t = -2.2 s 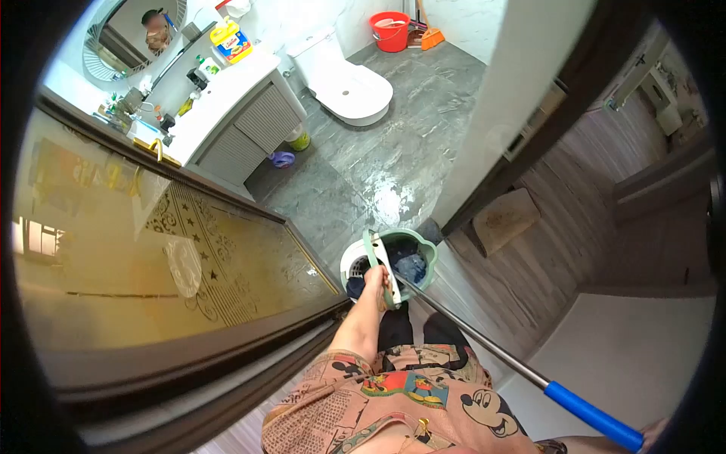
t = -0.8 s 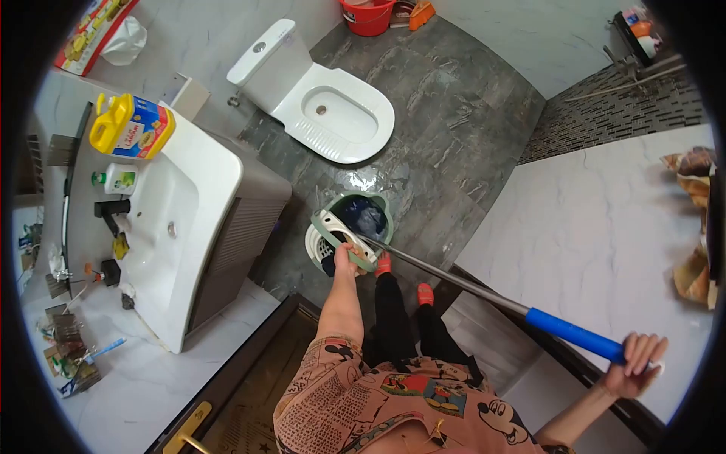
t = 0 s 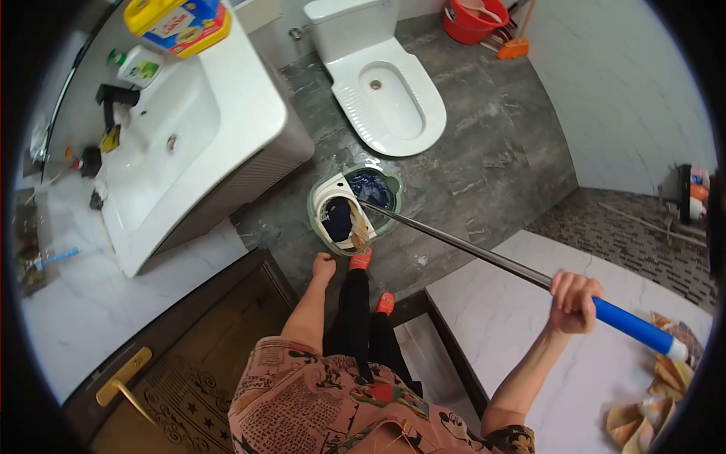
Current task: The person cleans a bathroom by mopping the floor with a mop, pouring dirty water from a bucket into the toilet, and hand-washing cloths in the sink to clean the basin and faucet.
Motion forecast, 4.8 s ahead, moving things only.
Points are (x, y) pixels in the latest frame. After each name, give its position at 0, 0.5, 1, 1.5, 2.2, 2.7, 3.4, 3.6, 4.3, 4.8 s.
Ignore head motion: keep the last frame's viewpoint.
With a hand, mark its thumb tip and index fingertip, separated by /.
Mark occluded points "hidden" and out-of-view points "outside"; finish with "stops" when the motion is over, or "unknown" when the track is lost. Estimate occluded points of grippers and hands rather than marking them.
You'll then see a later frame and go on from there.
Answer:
blue mop with steel pole: (488, 257) (462, 321) (486, 373) (446, 449) (488, 253) (467, 241) (488, 237) (519, 260) (533, 307) (544, 303)
bundle of tan and navy cloths: (345, 221) (345, 221) (345, 221) (345, 221) (345, 221) (344, 221) (350, 198) (186, 133) stops
left hand: (330, 260)/(328, 257) (364, 283)/(363, 280) (467, 291)/(448, 282) (475, 392)/(458, 379) (337, 258)/(333, 255) (360, 229)/(351, 223) (292, 227)/(283, 214) (69, 255)/(60, 232) (250, 221)/(232, 202) (248, 154)/(223, 156)
right hand: (591, 298)/(582, 307) (525, 395)/(536, 380) unknown

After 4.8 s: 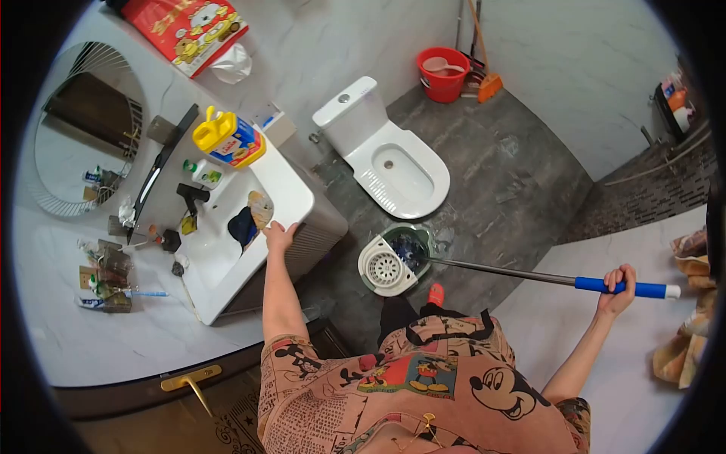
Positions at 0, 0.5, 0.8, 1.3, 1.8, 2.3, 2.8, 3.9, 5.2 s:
blue mop with steel pole: (528, 275) (549, 269) (539, 240) (478, 136) (450, 101) (491, 144) (550, 221) (553, 240) (546, 252)
white paper tissue: hidden hidden hidden outside outside (361, 11) hidden (703, 283) (594, 414)
left hand: (295, 225)/(279, 229) (295, 226)/(279, 230) (302, 167)/(295, 172) (297, 4)/(294, 8) outside (348, 27)/(356, 24) (471, 106)/(540, 111) (448, 358)/(481, 342) (435, 401)/(467, 398)
right hand: (630, 269)/(625, 268) (652, 289)/(647, 284) (642, 254)/(637, 251) (568, 117)/(563, 119) (524, 71)/(519, 87) (581, 141)/(577, 146) (637, 239)/(630, 239) (626, 246)/(623, 249) (625, 256)/(625, 258)

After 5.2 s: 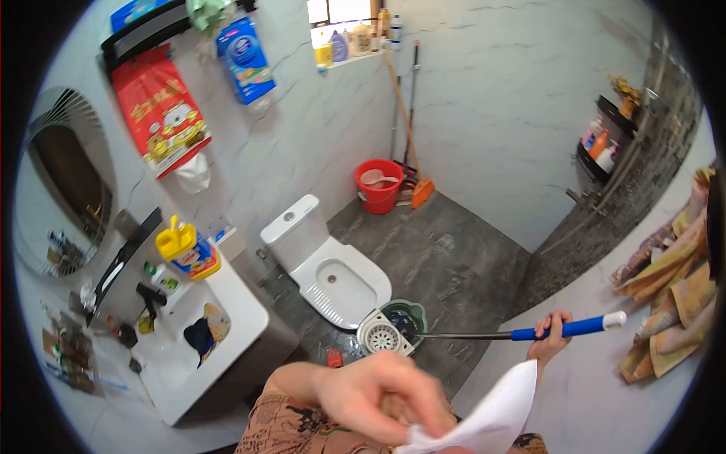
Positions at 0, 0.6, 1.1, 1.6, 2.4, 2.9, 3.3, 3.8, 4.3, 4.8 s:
blue mop with steel pole: (482, 336) (491, 335) (488, 338) (493, 333) (506, 334) (503, 339) (497, 340) (584, 332) (478, 333) (484, 328)
white paper tissue: (490, 418) (548, 349) (483, 374) (352, 414) hidden hidden hidden hidden hidden (473, 399)
left hand: (401, 443)/(421, 436) outside/(455, 438) (443, 443)/(465, 422) outside (437, 401)/(418, 398) (444, 392)/(432, 390) (446, 395)/(439, 391) outside/(421, 453) (408, 429)/(409, 429) (396, 442)/(403, 431)

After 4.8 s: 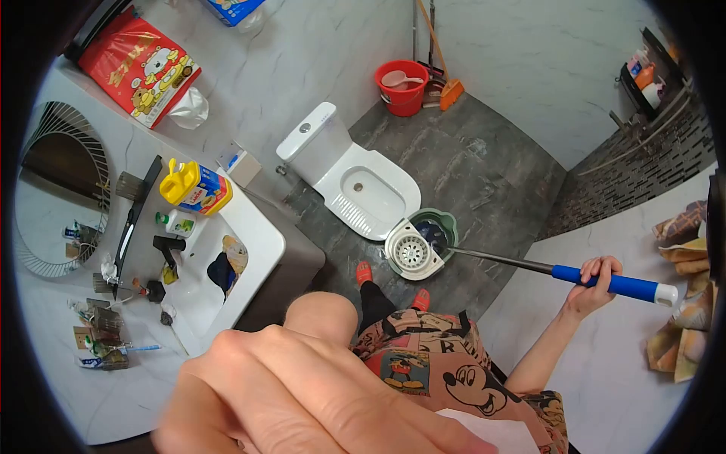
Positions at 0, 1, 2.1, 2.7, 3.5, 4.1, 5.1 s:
blue mop with steel pole: (522, 263) (458, 255) (470, 197) (460, 196) (515, 252) (502, 251) (490, 245)
white paper tissue: (493, 435) (617, 388) hidden (355, 170) (361, 189) stops
left hand: outside (498, 447)/(552, 416) (321, 151)/(341, 159) (346, 156)/(343, 156) (508, 253)/(498, 248) (517, 264)/(506, 263) (529, 284)/(507, 265)
right hand: (609, 262)/(605, 260) (612, 269)/(607, 268) (574, 181)/(566, 188) (559, 184)/(552, 186) (668, 273)/(655, 282) unknown

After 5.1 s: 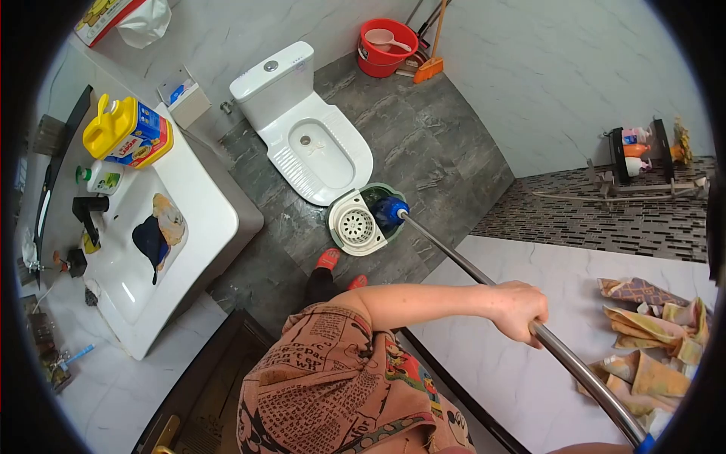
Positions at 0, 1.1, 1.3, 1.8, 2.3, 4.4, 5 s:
blue mop with steel pole: (522, 316) (526, 324) (510, 290) (489, 289) (503, 333) hidden (471, 296)
left hand: (534, 344)/(519, 324) (530, 337)/(525, 331) (487, 286)/(487, 284) (447, 256)/(434, 255) (517, 336)/(493, 326) unknown

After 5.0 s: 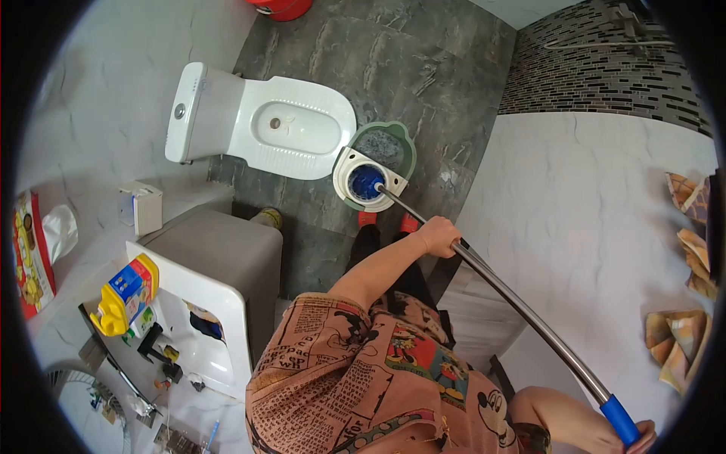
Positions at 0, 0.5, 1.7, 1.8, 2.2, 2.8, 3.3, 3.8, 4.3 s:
blue mop with steel pole: (493, 281) (480, 348) (511, 258) (511, 261) (558, 205) outside hidden outside outside
left hand: (453, 248)/(451, 244) (442, 267)/(431, 269) (447, 229)/(446, 227) (447, 229)/(445, 226) (459, 194)/(451, 191) (444, 88)/(432, 108) unknown

